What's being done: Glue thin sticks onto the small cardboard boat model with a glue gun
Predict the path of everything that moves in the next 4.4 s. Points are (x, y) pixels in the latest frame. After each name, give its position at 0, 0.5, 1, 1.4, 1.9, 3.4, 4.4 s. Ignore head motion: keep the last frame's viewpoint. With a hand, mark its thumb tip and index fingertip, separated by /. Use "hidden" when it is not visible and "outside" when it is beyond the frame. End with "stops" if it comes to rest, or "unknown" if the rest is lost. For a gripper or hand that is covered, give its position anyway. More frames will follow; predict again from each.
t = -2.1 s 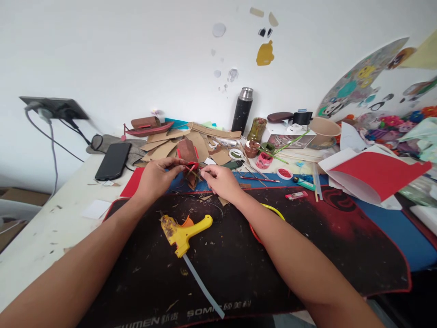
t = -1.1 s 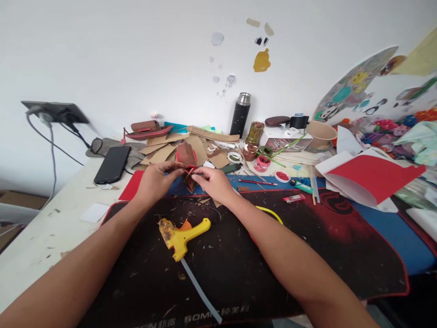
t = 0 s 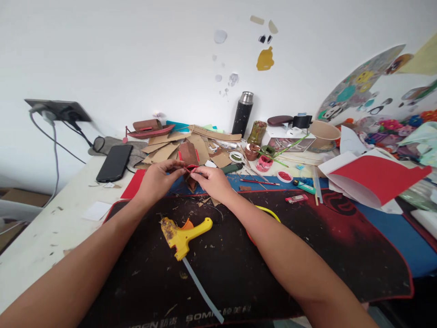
left hand: (185, 170)/(186, 166) (186, 170)/(187, 163) (185, 171)/(186, 168) (184, 169)/(186, 166) (185, 168)/(185, 165) (192, 177)/(191, 168) (191, 177)/(192, 171)

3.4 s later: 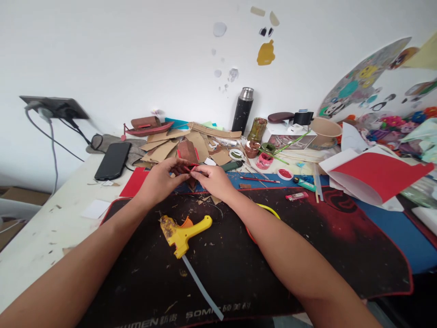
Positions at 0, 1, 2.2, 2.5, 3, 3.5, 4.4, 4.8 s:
right hand: (191, 173)/(188, 176) (191, 173)/(188, 175) (193, 173)/(190, 174) (194, 171)/(190, 172) (207, 167)/(204, 169) (203, 179)/(202, 180) (202, 179)/(202, 180) (206, 169)/(204, 172)

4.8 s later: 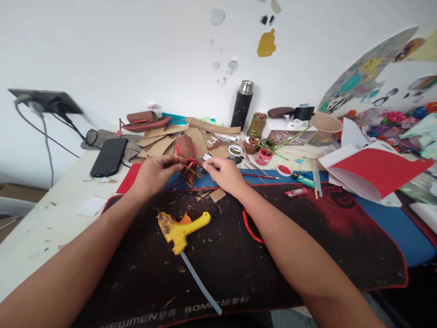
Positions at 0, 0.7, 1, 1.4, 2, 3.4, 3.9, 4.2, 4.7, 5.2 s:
yellow hot glue gun: (180, 232) (178, 233) (173, 237) (173, 232) (204, 193) (221, 175) (223, 176) (222, 176) stops
right hand: (204, 165)/(202, 169) (190, 244)/(183, 220) (182, 246)/(180, 230) (184, 244)/(183, 233) (205, 199)/(206, 216) (213, 180)/(227, 205) (216, 181)/(227, 204) (215, 181)/(227, 201) (214, 178)/(225, 196) (213, 179)/(225, 196)

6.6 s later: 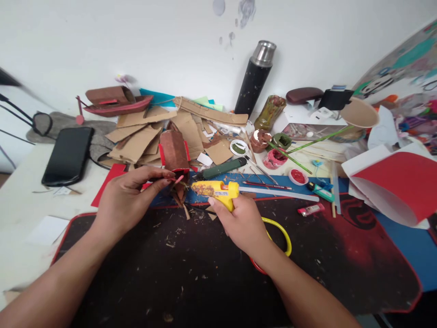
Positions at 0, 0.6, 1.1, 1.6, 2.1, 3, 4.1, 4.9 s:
yellow hot glue gun: (218, 191) (219, 190) (219, 190) (218, 190) (219, 190) (219, 191) (178, 259) (183, 267)
right hand: (211, 198)/(224, 219) (211, 198)/(223, 218) (211, 198)/(221, 214) (210, 199)/(218, 213) (211, 199)/(219, 214) (211, 199)/(223, 218) (185, 277)/(181, 247) (194, 195)/(196, 187)

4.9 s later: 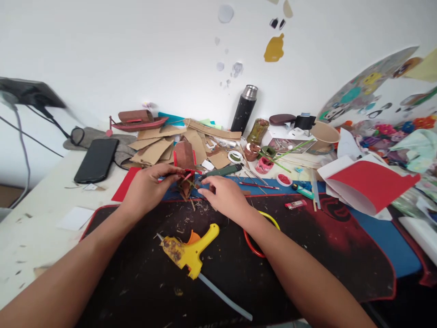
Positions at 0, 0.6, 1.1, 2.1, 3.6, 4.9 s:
left hand: (180, 175)/(183, 174) (180, 175)/(184, 175) (181, 176)/(185, 172) (189, 185)/(187, 172) (186, 180)/(185, 175) (186, 178)/(183, 170)

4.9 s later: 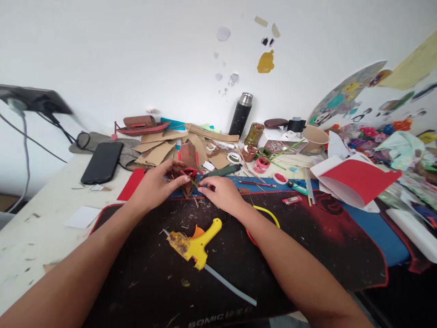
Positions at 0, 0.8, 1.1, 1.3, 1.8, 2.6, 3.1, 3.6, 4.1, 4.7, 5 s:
left hand: (191, 175)/(186, 169) (187, 194)/(182, 158) (189, 193)/(184, 161) (189, 193)/(184, 161) (188, 183)/(187, 170) (189, 179)/(186, 175) (195, 192)/(188, 172) stops

